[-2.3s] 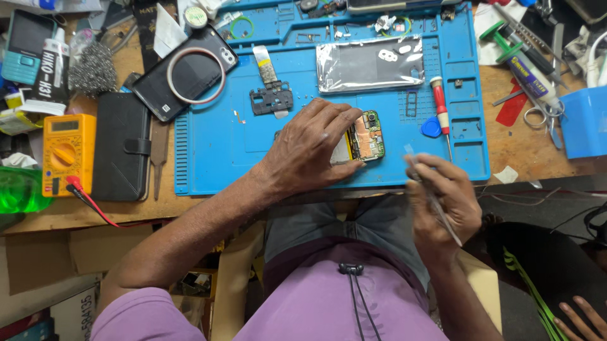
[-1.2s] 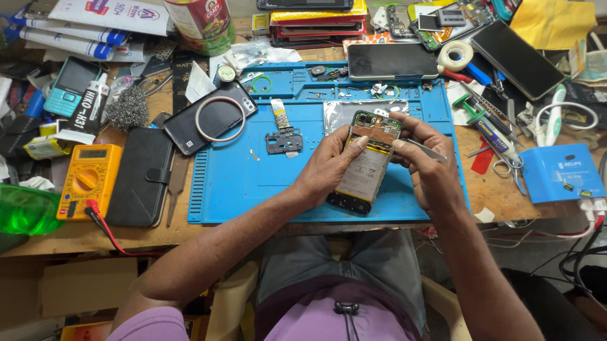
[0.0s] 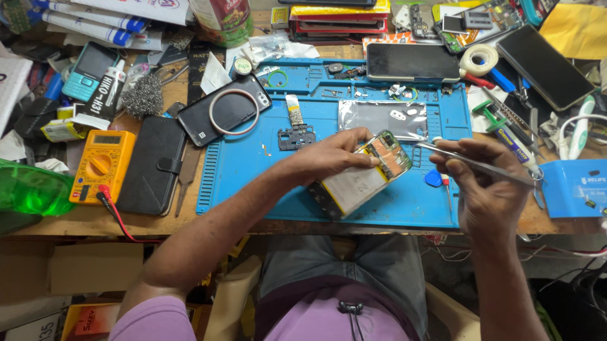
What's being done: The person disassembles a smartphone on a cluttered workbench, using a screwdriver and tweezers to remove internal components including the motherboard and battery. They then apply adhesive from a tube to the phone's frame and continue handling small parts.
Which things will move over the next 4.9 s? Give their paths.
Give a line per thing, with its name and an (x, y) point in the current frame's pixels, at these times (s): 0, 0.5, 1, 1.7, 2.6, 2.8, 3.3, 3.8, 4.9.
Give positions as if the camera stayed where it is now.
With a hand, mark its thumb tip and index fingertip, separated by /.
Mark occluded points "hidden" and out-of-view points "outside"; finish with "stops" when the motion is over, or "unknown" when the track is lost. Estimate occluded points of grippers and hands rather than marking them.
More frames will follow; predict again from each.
opened smartphone body with battery: (360, 176) (346, 180) (345, 181) (345, 182) (348, 182) (350, 181) (358, 176) stops
metal tweezers: (474, 163) (420, 131) (404, 132) (387, 109) (466, 159) (475, 185) (478, 188) (468, 155) (461, 160)
green motherboard with copper shield: (388, 154) (382, 168) (379, 168) (380, 168) (384, 170) (384, 169) (388, 155) stops
left hand: (378, 160)/(381, 151) (369, 172)/(372, 168) (367, 173)/(375, 165) (367, 174)/(375, 156) (372, 175)/(375, 170) (371, 173)/(377, 163) (376, 163)/(385, 145) stops
right hand: (452, 161)/(465, 143) (401, 143)/(416, 107) (390, 144)/(399, 106) (374, 128)/(374, 95) (457, 161)/(478, 157) (451, 181)/(482, 180) (458, 184)/(482, 186) (476, 152)/(479, 141) (426, 158)/(448, 151)

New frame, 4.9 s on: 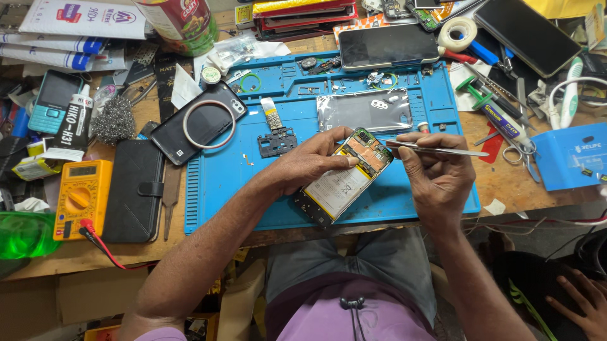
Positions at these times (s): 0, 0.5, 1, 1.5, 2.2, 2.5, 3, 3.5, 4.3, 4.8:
metal tweezers: (436, 150) (432, 151) (395, 141) (380, 140) (387, 140) (387, 141) (391, 131) (421, 148) (439, 177) (431, 177)
right hand: (402, 152)/(423, 142) (401, 154)/(420, 144) (384, 150)/(385, 140) (377, 152)/(379, 144) (380, 150)/(384, 143) (380, 150)/(383, 143) (375, 146)/(377, 142) (398, 126)/(393, 138) (414, 174)/(442, 174) (403, 177)/(430, 168)

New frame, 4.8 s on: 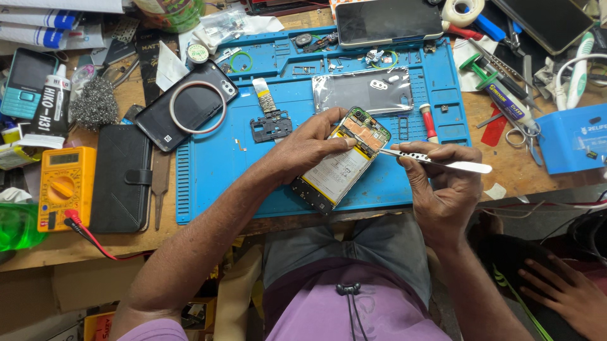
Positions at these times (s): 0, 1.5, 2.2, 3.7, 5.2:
opened smartphone body with battery: (340, 161) (354, 165) (351, 167) (373, 161) (357, 166)
metal tweezers: (435, 160) (444, 155) (406, 187) (504, 193) (414, 178)
green motherboard with copper shield: (365, 129) (378, 130) (371, 127) (435, 115) (435, 115)
left hand: (354, 142)/(356, 124) (359, 140)/(369, 119) (359, 135)/(363, 117) (369, 170)/(363, 152) (338, 186)/(297, 130)
right hand: (405, 161)/(434, 150) (431, 153)/(453, 147) (382, 151)/(385, 142) (482, 172)/(444, 161) (391, 207)/(374, 164)

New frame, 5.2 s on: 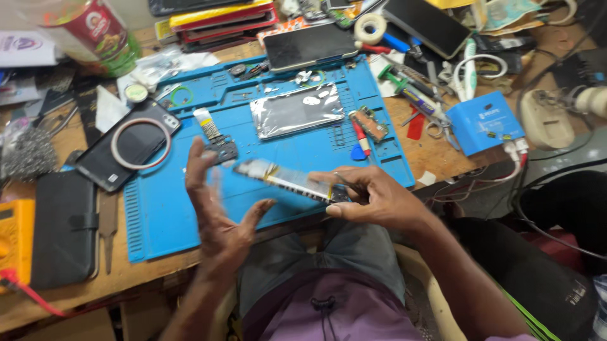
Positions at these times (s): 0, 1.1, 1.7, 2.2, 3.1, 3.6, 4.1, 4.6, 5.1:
opened smartphone body with battery: (292, 182) (281, 181) (295, 177) (290, 176) (289, 177) (290, 176) (287, 176) (285, 178) (278, 192)
metal tweezers: (343, 184) (447, 172) (343, 176) (333, 170) (331, 171) (331, 170) (329, 172) (326, 170) (319, 201)
left hand: (272, 204)/(218, 159) (259, 183)/(259, 173) (276, 184)/(271, 169) (271, 185)/(268, 171) (271, 185)/(268, 173) (269, 185)/(270, 173) (271, 185)/(271, 172) (273, 187)/(263, 165) (261, 216)/(247, 167)
right hand: (327, 214)/(309, 177) (480, 152)/(441, 144) (312, 180)/(306, 164) (303, 177)/(295, 163) (306, 181)/(296, 170) (301, 175)/(294, 167) (300, 178)/(292, 169) (299, 177)/(290, 166) (302, 213)/(298, 203)

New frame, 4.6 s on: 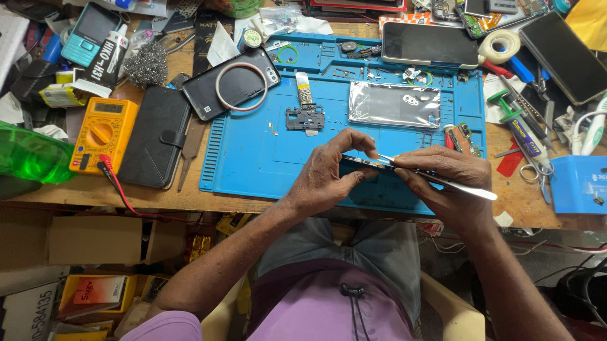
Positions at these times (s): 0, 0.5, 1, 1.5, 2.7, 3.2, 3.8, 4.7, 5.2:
opened smartphone body with battery: (389, 170) (373, 180) (374, 177) (371, 175) (369, 179) (368, 179) (370, 174) (371, 178) (366, 175)
metal tweezers: (438, 178) (411, 206) (404, 204) (387, 199) (378, 192) (380, 189) (383, 190) (386, 203) (396, 202)
left hand: (371, 173)/(373, 149) (345, 196)/(357, 145) (342, 195)/(356, 145) (346, 195)/(354, 145) (340, 201)/(349, 148) (341, 201)/(350, 154) (346, 193)/(341, 180) (344, 188)/(339, 180) (302, 146)/(298, 144)
right hand: (402, 174)/(400, 160) (385, 210)/(389, 199) (376, 207)/(383, 194) (362, 199)/(371, 189) (358, 197)/(368, 186) (358, 194)/(369, 184) (362, 191)/(373, 184) (362, 206)/(376, 199) (369, 203)/(385, 195)

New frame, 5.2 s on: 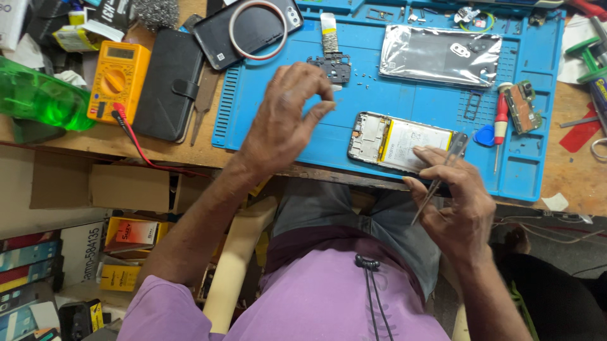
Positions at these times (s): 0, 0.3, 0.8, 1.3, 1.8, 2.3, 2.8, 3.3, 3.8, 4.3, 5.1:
opened smartphone body with battery: (406, 145) (402, 146) (409, 153) (404, 150) (400, 125) (380, 120) stops
metal tweezers: (437, 180) (456, 168) (463, 164) (455, 149) (564, 246) (460, 193) (453, 187) (451, 185) (453, 186) (447, 189) (442, 187)
left hand: (334, 107)/(328, 104) (289, 92)/(285, 88) (260, 90)/(271, 65) (393, 148)/(410, 102) (394, 143)/(396, 104) (381, 134)/(374, 100) (382, 134)/(375, 98) stops
right hand: (405, 178)/(426, 170) (420, 172)/(444, 166) (425, 196)/(454, 162) (415, 183)/(440, 150) (551, 222)/(527, 154) (436, 173)/(446, 156) (428, 166)/(435, 151) (426, 163)/(433, 149) (429, 164)/(437, 150) (424, 164)/(434, 152) (421, 162)/(431, 149)

